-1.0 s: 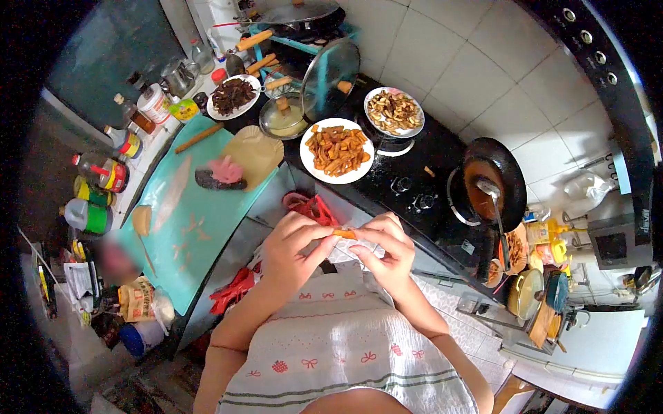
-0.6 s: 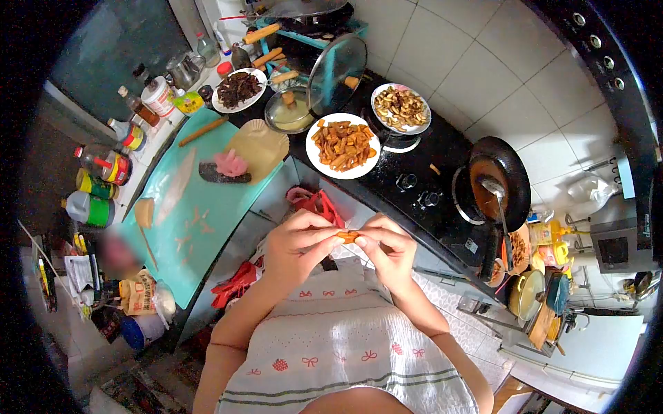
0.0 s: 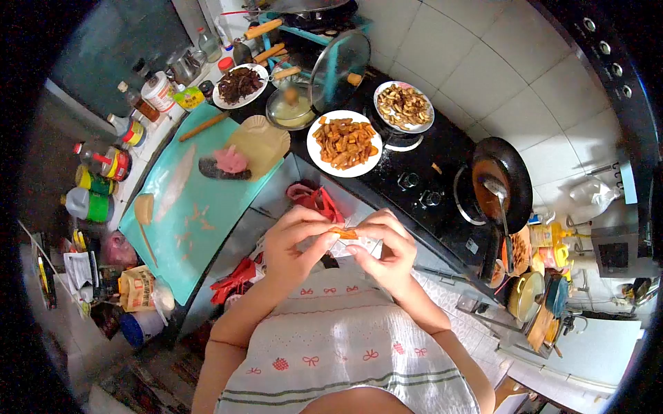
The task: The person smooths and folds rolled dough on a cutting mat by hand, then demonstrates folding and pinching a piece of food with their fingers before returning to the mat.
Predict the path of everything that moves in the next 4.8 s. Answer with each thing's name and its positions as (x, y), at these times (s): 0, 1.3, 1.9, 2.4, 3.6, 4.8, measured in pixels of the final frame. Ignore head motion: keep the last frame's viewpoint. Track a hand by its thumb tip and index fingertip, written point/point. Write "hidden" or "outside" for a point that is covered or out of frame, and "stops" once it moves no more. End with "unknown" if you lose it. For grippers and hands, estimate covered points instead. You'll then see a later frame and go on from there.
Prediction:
left hand: (333, 234)/(336, 224) (306, 232)/(314, 217) (310, 237)/(320, 228) (313, 239)/(323, 230) (319, 239)/(329, 230) (320, 236)/(329, 228)
right hand: (349, 246)/(356, 234) (395, 408)/(399, 413) (393, 413)/(400, 409) outside (402, 408)/(417, 399) (410, 400)/(407, 390)

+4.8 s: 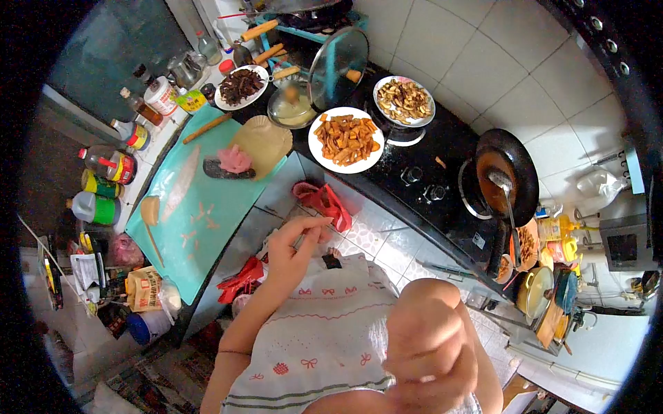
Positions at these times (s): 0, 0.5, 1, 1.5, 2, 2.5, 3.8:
left hand: (316, 229)/(326, 222) (307, 228)/(310, 224) (291, 226)/(286, 232) (245, 232)/(243, 230) (200, 239)/(195, 229) (143, 266)/(139, 258) (164, 250)/(162, 247)
right hand: (400, 399)/(398, 388) (359, 238)/(369, 238) (345, 233)/(340, 209) (318, 222)/(315, 205) (252, 232)/(249, 220) (199, 244)/(190, 234) (205, 209)/(201, 205)

